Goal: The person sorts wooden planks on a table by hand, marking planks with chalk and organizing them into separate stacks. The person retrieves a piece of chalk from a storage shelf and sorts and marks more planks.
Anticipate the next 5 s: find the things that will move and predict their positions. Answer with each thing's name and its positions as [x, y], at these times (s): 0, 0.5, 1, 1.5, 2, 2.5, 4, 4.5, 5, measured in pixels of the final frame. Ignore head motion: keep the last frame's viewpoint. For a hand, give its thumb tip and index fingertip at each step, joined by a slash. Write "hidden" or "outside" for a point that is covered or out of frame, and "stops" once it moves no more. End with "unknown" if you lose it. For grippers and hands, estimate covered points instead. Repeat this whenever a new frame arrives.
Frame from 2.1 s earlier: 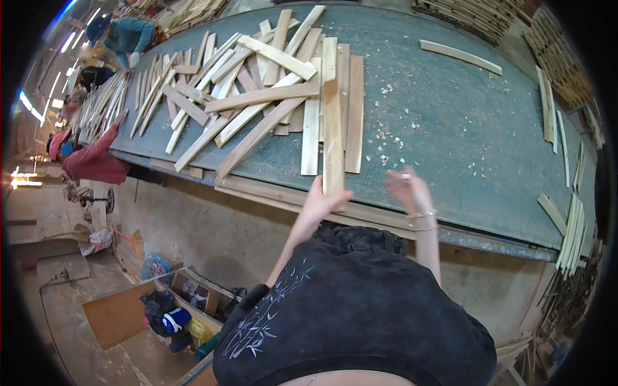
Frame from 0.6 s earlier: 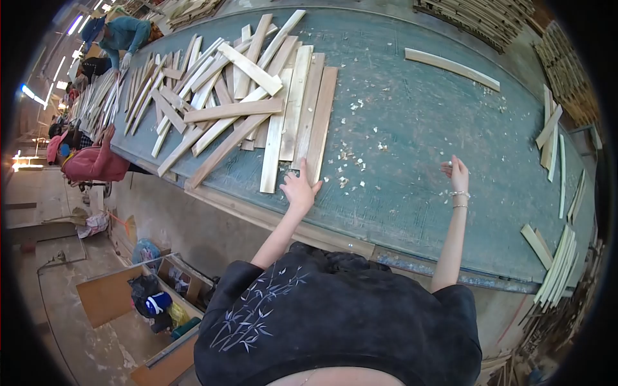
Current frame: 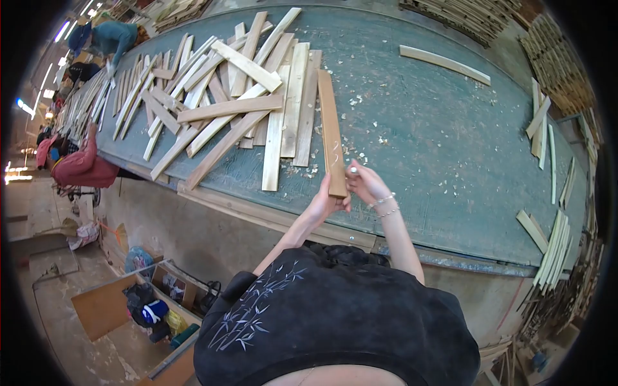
white chalk piece: [353, 170] [425, 176] [450, 186] [437, 182] [447, 223] [515, 320] hidden hidden hidden
reddish-brown plank: [331, 133] [423, 124] [457, 144] [439, 150] [439, 171] [569, 203] hidden hidden hidden
pale plank with tan face: [446, 63] [446, 63] [446, 63] [424, 103] [432, 141] [570, 170] hidden hidden hidden
left hand: [328, 173]/[349, 190] [384, 131]/[380, 119] [419, 64]/[422, 49] [413, 114]/[416, 131] [444, 203]/[439, 189] [574, 229]/[572, 217] [331, 225]/[322, 214] unknown
right hand: [357, 162]/[347, 168] [435, 170]/[425, 175] [459, 184]/[449, 186] [446, 180]/[435, 178] [456, 224]/[451, 220] [518, 322]/[515, 318] outside outside unknown

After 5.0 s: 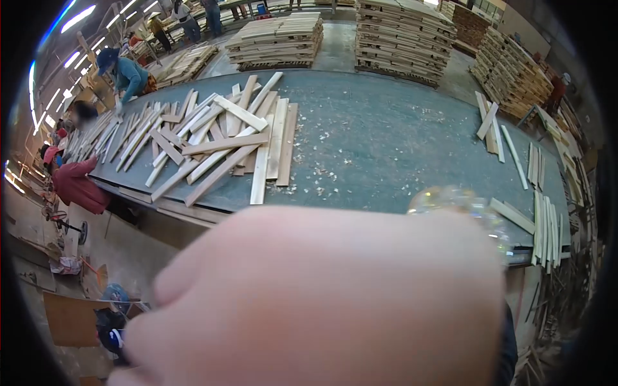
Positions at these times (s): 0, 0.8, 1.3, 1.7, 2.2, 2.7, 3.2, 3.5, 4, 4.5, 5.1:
white chalk piece: hidden hidden hidden hidden [307, 180] [306, 166] [322, 184] [323, 185] [298, 172] [271, 159] hidden
beige wooden plank: [287, 145] [287, 145] [287, 145] [293, 138] [286, 136] [301, 154] [314, 162] [315, 161] [343, 92] [322, 88] [322, 88]
whitish wooden plank: [262, 162] [262, 162] [262, 162] [262, 162] [262, 162] [262, 162] [262, 162] [263, 164] [259, 155] [257, 151] [283, 159]
right hand: outside/[298, 362] [419, 215]/[423, 225] [360, 199]/[366, 210] [309, 195]/[316, 205] [306, 170]/[309, 180] [308, 162]/[301, 168] [326, 181]/[318, 186] [327, 181]/[319, 187] [354, 108]/[353, 117] [272, 155]/[268, 162] [283, 169]/[277, 168]

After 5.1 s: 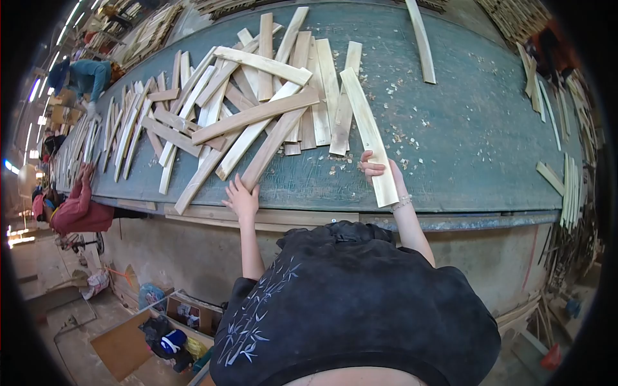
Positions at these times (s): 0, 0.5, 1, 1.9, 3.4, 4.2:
white chalk piece: hidden hidden [417, 175] hidden [452, 160] [408, 169]
whitish wooden plank: [369, 135] [417, 156] [415, 155] [453, 169] [537, 159] [537, 159]
brown and yellow grained plank: [273, 145] [319, 153] [334, 137] [328, 135] [567, 178] [567, 178]
light brown plank: [255, 115] [255, 115] [255, 115] [255, 115] [255, 115] [275, 100]
left hand: [253, 185]/[235, 177] [326, 181]/[343, 188] [338, 162]/[351, 168] [309, 154]/[343, 167] [233, 140]/[216, 127] [241, 137]/[234, 137]
right hand: [377, 153]/[371, 154] [424, 174]/[423, 183] [417, 178]/[419, 176] [459, 178]/[453, 180] [450, 158]/[446, 164] [408, 166]/[404, 174]

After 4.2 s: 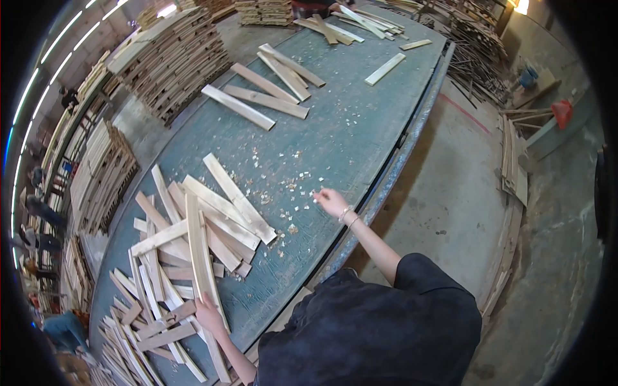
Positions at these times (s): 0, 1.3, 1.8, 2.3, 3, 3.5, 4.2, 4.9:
white chalk piece: [315, 196] [462, 187] hidden hidden hidden hidden [405, 57] [375, 90]
brown and yellow grained plank: [416, 44] [416, 44] [418, 44] [443, 51] [453, 65] [429, 84] [323, 65] [278, 84]
light brown plank: [198, 251] hidden hidden hidden [251, 211] [251, 211] [251, 211] [253, 204]
left hand: [205, 295]/[201, 299] [406, 81]/[401, 77] [410, 51]/[407, 44] [446, 53]/[455, 60] [460, 71]/[469, 76] [444, 104]/[435, 105] [348, 78]/[352, 86] [308, 206]/[293, 217]
right hand: [312, 195]/[318, 201] [465, 186]/[462, 188] [475, 150]/[471, 152] [468, 83]/[468, 84] [459, 66]/[459, 66] [425, 93]/[424, 95] [405, 53]/[406, 60] [372, 85]/[376, 92]

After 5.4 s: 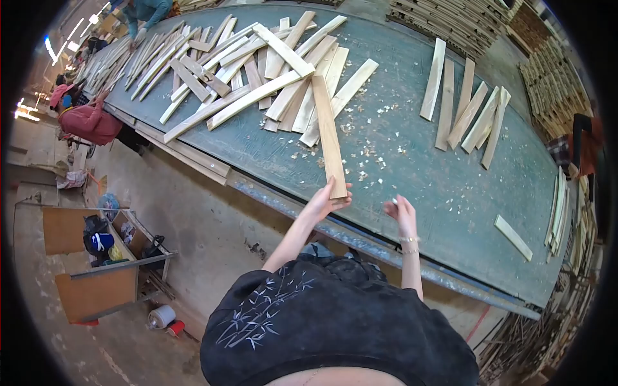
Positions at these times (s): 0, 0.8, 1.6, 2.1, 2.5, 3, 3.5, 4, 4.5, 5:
white chalk piece: [395, 201] [451, 237] [438, 211] [389, 191] [387, 188] [378, 185] [366, 138] [382, 164] [386, 165] [391, 165]
light brown plank: [328, 135] [460, 206] [522, 224] stops
pale knotted plank: [341, 99] [344, 96] [370, 155] [370, 169] [370, 170] [362, 163] [355, 166] [356, 162] [445, 117] [448, 109]
cream knotted plank: [331, 77] [331, 77] [331, 77] [331, 77] [331, 77] [331, 77] [331, 77] [331, 77] [329, 93] [323, 117]
left hand: [333, 178]/[350, 187] [321, 141]/[313, 122] [364, 194]/[376, 198] [366, 209]/[377, 214] [364, 207]/[379, 214] [351, 197]/[370, 205] [340, 201]/[359, 209] [344, 199]/[362, 207] [326, 139]/[311, 123] [321, 147]/[343, 153]
right hand: [399, 196]/[391, 199] [461, 235]/[452, 237] [444, 207]/[435, 208] [392, 187]/[387, 191] [391, 184]/[389, 189] [383, 182]/[382, 181] [364, 137]/[366, 140] [376, 167]/[373, 172] [456, 128]/[454, 133] [395, 163]/[387, 167]

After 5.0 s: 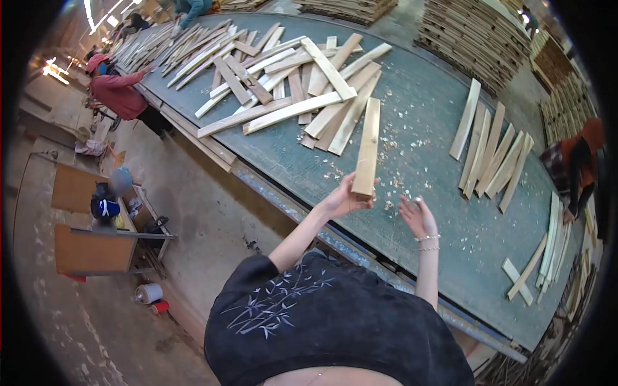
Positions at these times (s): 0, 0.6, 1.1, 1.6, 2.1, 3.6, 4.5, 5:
white chalk piece: [417, 200] [389, 205] [361, 207] [332, 209] [262, 179] [412, 280] [372, 145] [376, 98]
cream knotted plank: [367, 148] [388, 176] [501, 261] [496, 255] [496, 255] hidden hidden hidden
long tan plank: [243, 117] [243, 117] [243, 117] [243, 117] [243, 132] hidden hidden hidden
pale plank with brown face: [354, 114] [354, 114] [354, 114] [354, 114] [354, 114] [354, 114] [371, 117] [390, 56]
left hand: [358, 174]/[376, 183] [363, 210]/[364, 215] [278, 161]/[271, 158] [218, 141]/[211, 133] [213, 160]/[208, 154] [358, 145]/[361, 127] [326, 127]/[320, 107] [317, 113]/[337, 133]
right hand: [421, 198]/[413, 201] [395, 202]/[389, 208] [500, 278]/[495, 281] [336, 201]/[331, 212] [267, 176]/[259, 179] [419, 276]/[408, 283] [379, 140]/[370, 148] [380, 92]/[372, 99]

